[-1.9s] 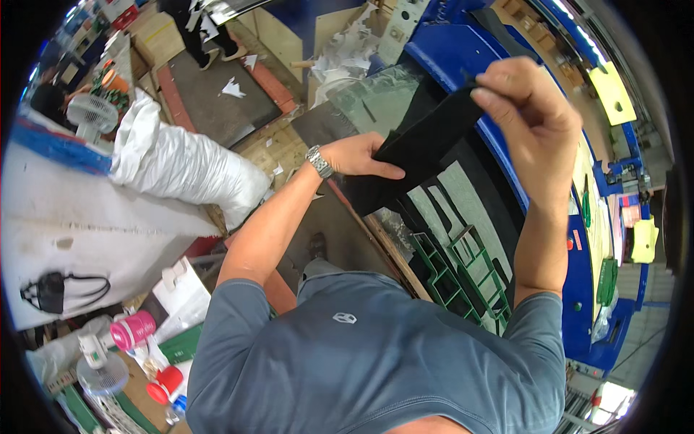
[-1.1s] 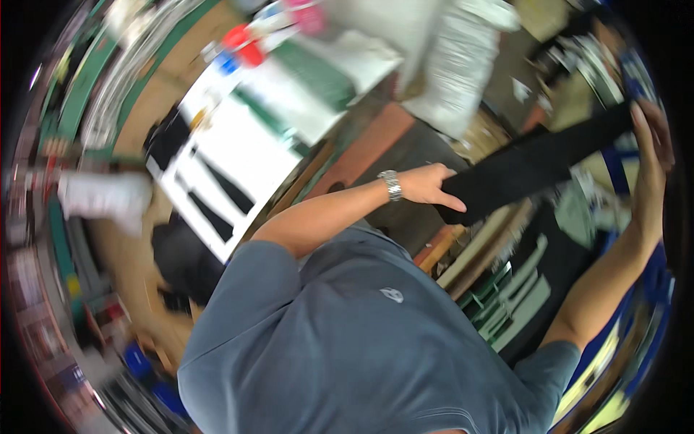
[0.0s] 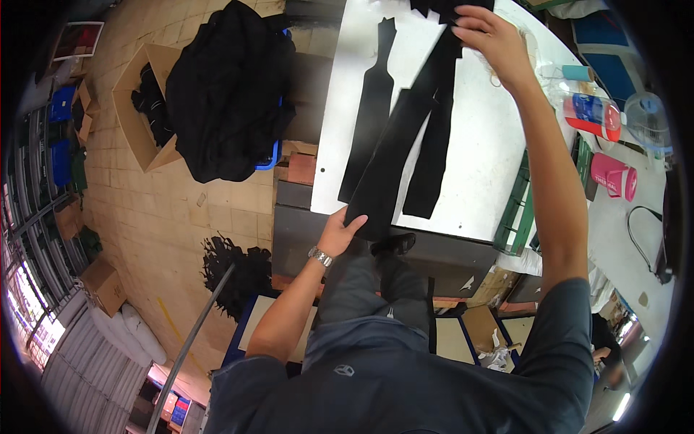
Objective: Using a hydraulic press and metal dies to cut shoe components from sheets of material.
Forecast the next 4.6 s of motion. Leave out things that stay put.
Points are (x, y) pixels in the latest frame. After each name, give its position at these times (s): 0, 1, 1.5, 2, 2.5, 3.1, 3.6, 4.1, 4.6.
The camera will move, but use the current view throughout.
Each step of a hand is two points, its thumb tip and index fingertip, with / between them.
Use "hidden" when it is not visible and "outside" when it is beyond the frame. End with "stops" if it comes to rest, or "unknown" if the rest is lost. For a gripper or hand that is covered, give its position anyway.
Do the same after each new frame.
black cut fabric piece: (401, 130) (372, 136) (372, 136) hidden hidden hidden hidden hidden hidden
green metal cutting die: (377, 403) (377, 403) (377, 403) (386, 398) (350, 411) (321, 404) stops
left hand: (368, 217)/(367, 208) (345, 242)/(344, 247) (478, 270)/(458, 271) (465, 390)/(463, 386) (436, 417)/(436, 413) (365, 417)/(368, 419) (374, 412)/(377, 413) (370, 413)/(371, 414) (370, 416)/(370, 418)
right hand: (463, 29)/(461, 14) (441, 124)/(441, 121) (456, 395)/(456, 392) (388, 415)/(384, 424) (351, 429)/outside (313, 418)/(311, 426) (268, 411)/(259, 415) (263, 406)/(258, 410) (258, 402)/(253, 404)

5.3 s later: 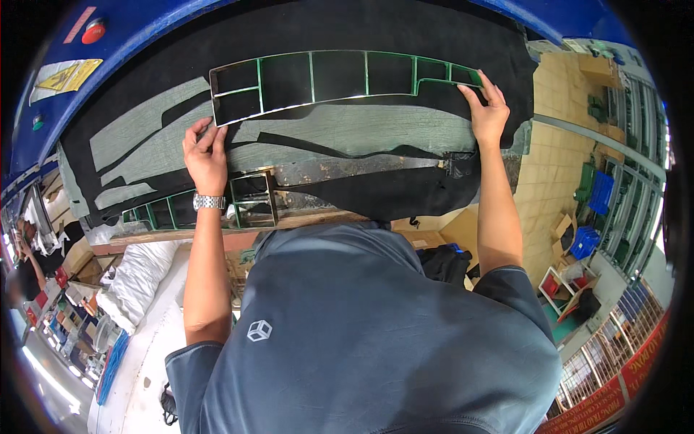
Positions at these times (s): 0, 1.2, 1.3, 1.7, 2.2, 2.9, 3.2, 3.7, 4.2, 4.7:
green metal cutting die: (195, 209) (269, 135) (291, 104) (347, 23) (338, 27) (358, 32) (359, 29) (353, 25) stops
sliding press board with black sheet: (309, 119) (309, 119) (309, 119) (309, 119) (309, 119) (309, 119) (309, 119) (309, 119) (251, 73) (237, 55)
left hand: (223, 131)/(218, 124) (297, 169)/(316, 86) (309, 151)/(331, 83) (208, 88)/(197, 72) (216, 54)/(211, 50) (205, 65)/(206, 57) (204, 68)/(202, 60) (268, 169)/(264, 157) (289, 150)/(278, 132) (298, 110)/(285, 91)
right hand: (461, 87)/(476, 73) (364, 164)/(343, 85) (395, 141)/(390, 66) (461, 69)/(458, 18) (440, 56)/(430, 12) (471, 45)/(472, 43) (473, 43)/(471, 37) (486, 49)/(487, 39) outside (394, 108)/(404, 82)

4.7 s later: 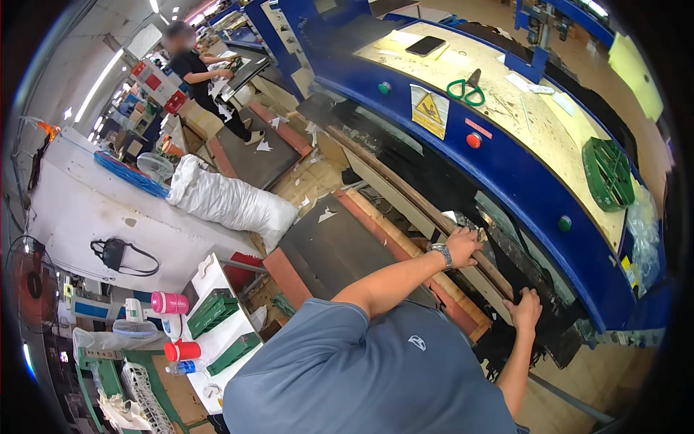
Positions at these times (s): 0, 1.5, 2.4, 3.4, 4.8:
green metal cutting die: hidden (500, 265) (458, 318) stops
black cut fabric piece: hidden hidden (496, 271) (387, 207) (387, 207)
sliding press board with black sheet: (461, 206) (429, 252) stops
left hand: (474, 264)/(478, 250) (456, 204)/(456, 210) (486, 240)/(492, 237) (320, 253)/(321, 254) (458, 170)/(451, 175)
right hand: (507, 305)/(522, 296) (496, 280)/(500, 281) (488, 271)/(510, 245) (470, 203)/(475, 191) (536, 283)/(552, 253)

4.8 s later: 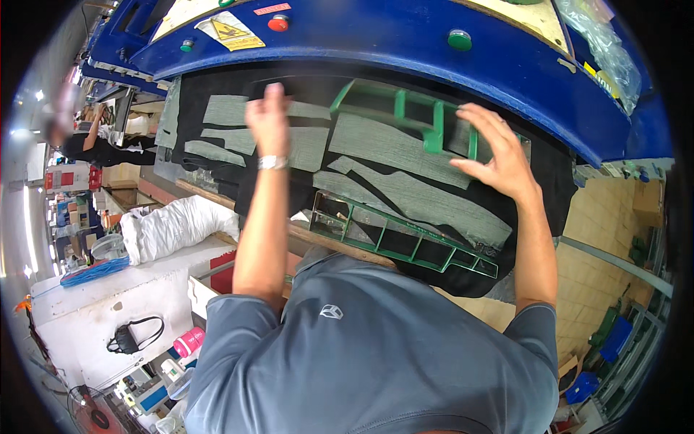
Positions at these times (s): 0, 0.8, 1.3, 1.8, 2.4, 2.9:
green metal cutting die: (434, 119) (172, 193) stops
black cut fabric piece: (249, 182) (249, 182) (249, 182) (263, 180) (276, 179) (239, 181)
black cut fabric piece: hidden (190, 244) (200, 203) (259, 186) (277, 177) (242, 178)
left hand: (280, 87)/(279, 95) (200, 228)/(203, 226) (210, 248)/(219, 235) (241, 239)/(248, 232) (265, 242)/(260, 245) (238, 215)/(236, 203)
right hand: (459, 161)/(460, 113) (184, 238)/(174, 217) (187, 120)/(186, 112) (286, 103)/(289, 95) (295, 104)/(294, 98) (233, 116)/(227, 114)

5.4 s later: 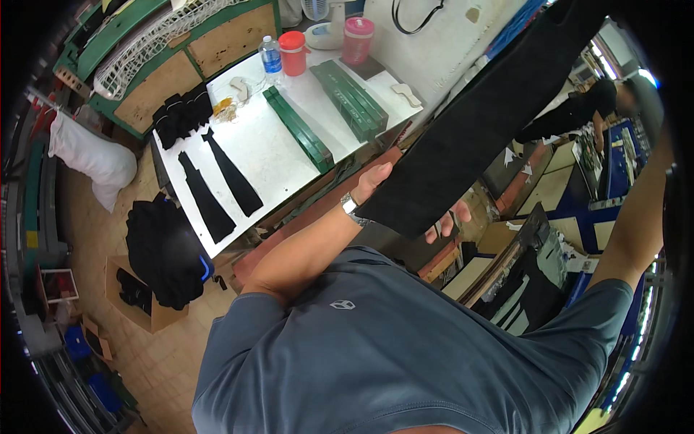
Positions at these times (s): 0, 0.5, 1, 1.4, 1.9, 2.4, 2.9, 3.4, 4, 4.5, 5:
green metal cutting die: (419, 401) (419, 401) (419, 401) (419, 401) (419, 401) (419, 401) (419, 401) (419, 401) (419, 401) (419, 401) (368, 418)
black cut fabric piece: (488, 119) (441, 105) (358, 94) (243, 146) (221, 170) (219, 169) (229, 163) stops
black cut fabric piece: (488, 119) (441, 105) (358, 94) (243, 146) (221, 170) (219, 169) (229, 163) stops
left hand: (377, 159)/(463, 177) (337, 154)/(410, 150) (329, 175)/(339, 176) (273, 213)/(276, 217) (262, 213)/(269, 217) (262, 213)/(272, 215) (266, 224)/(273, 228) (344, 213)/(347, 214) (397, 392)/(403, 395) (428, 379)/(429, 381) (352, 396)/(362, 415)

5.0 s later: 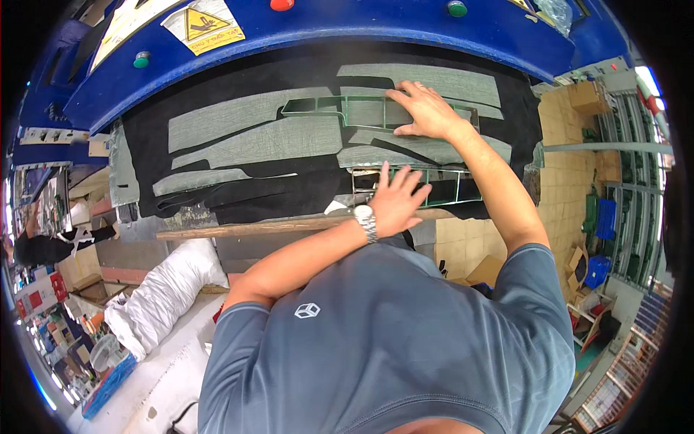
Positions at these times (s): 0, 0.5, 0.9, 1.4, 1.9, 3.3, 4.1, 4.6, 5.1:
green metal cutting die: (423, 187) (415, 185) (373, 229) (206, 303) (195, 342) (291, 377) (302, 371) (302, 371) hidden
green metal cutting die: (382, 113) (389, 113) (380, 107) (227, 227) (185, 352) (284, 378) (296, 369) (296, 369) hidden
left hand: (416, 219)/(426, 186) (426, 202)/(436, 166) (362, 269)/(357, 216) (242, 317)/(210, 304) (205, 350)/(197, 339) (322, 380)/(324, 371) (342, 377)/(343, 369) (271, 377)/(266, 374) (183, 275)/(184, 268)
right hand: (401, 131)/(388, 91) (397, 138)/(393, 133) (393, 116)/(396, 107) (239, 217)/(259, 213) (184, 349)/(194, 344) (290, 383)/(290, 380) (299, 379)/(296, 374) (256, 327)/(253, 319) (337, 142)/(336, 140)

